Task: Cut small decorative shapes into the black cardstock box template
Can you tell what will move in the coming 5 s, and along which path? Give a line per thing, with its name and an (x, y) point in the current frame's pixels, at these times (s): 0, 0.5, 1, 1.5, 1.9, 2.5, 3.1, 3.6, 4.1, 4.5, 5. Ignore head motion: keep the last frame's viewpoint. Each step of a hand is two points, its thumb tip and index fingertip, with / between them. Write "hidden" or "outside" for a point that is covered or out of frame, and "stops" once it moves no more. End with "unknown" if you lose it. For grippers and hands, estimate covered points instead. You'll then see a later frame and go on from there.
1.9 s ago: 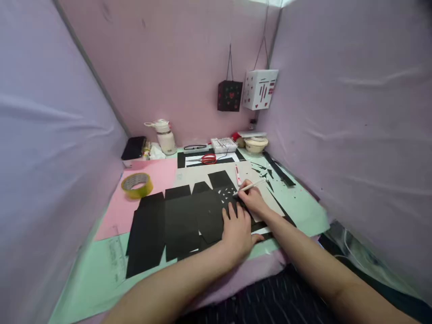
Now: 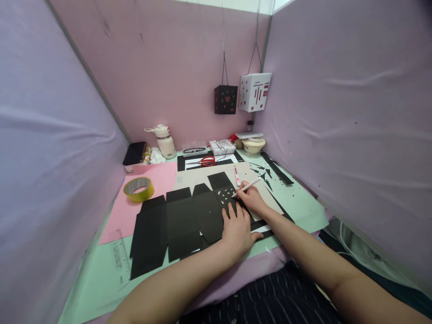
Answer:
white pen: (246, 187) (247, 187) (247, 188) (247, 188) (248, 187) (248, 187) (257, 187) (243, 200) (281, 230) (281, 229) (283, 232)
pink craft knife: (237, 176) (237, 176) (237, 176) (237, 176) (237, 176) (237, 176) (237, 176) (237, 176) (237, 176) (240, 168) (246, 182)
right hand: (239, 191)/(241, 194) (239, 191)/(242, 194) (240, 192)/(243, 194) (240, 193)/(242, 195) (240, 192)/(242, 194) (240, 192)/(242, 194) (246, 184)/(244, 183) (246, 193)/(237, 184) (240, 174)/(234, 175) (241, 167)/(242, 168) (241, 184)/(238, 183)

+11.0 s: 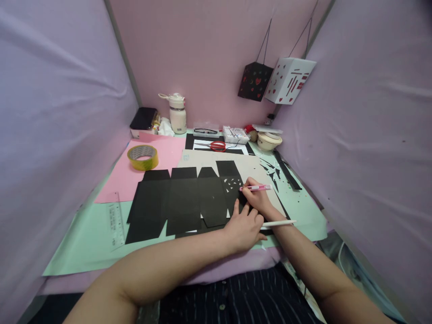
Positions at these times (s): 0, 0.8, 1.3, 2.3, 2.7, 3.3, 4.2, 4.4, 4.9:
white pen: (276, 223) (276, 225) (250, 187) (233, 170) stops
pink craft knife: (257, 188) (258, 181) (263, 182) (255, 169) (251, 173) (250, 173) (249, 171) (249, 172) (263, 174)
left hand: (268, 239)/(259, 222) (267, 238)/(259, 220) (253, 195)/(251, 191) (236, 194)/(231, 175) stops
right hand: (245, 188)/(247, 191) (245, 181)/(245, 182) (248, 182)/(248, 186) (247, 173)/(248, 177) (243, 177)/(247, 178) (242, 179)/(245, 179) (240, 177)/(241, 181) (241, 178)/(241, 181) (248, 176)/(255, 181)

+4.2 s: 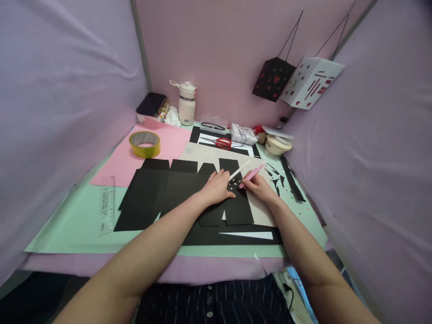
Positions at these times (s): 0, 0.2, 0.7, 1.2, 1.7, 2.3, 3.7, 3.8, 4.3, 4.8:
pink craft knife: (252, 175) (252, 175) (267, 180) (262, 188) (261, 188) (260, 188) (258, 194) (259, 194) (260, 195) (262, 192)
right hand: (242, 179)/(243, 183) (242, 180)/(242, 184) (251, 179)/(257, 185) (249, 183)/(248, 192) (248, 183)/(247, 192) (248, 183)/(246, 193) (243, 189)/(243, 192) stops

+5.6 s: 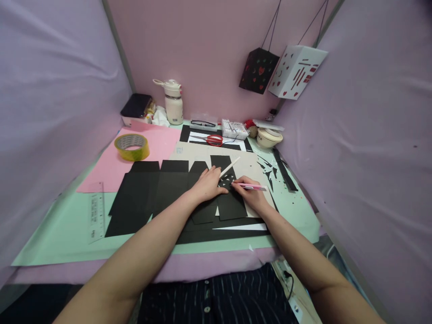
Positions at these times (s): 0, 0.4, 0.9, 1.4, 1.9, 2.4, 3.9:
pink craft knife: (250, 185) (251, 188) (252, 187) (253, 188) (251, 186) (250, 186) (247, 171)
right hand: (235, 184)/(234, 186) (236, 185)/(236, 189) (236, 185)/(238, 189) (237, 185)/(239, 190) (235, 184)/(236, 187) (235, 185)/(235, 186) (238, 177)/(241, 178)

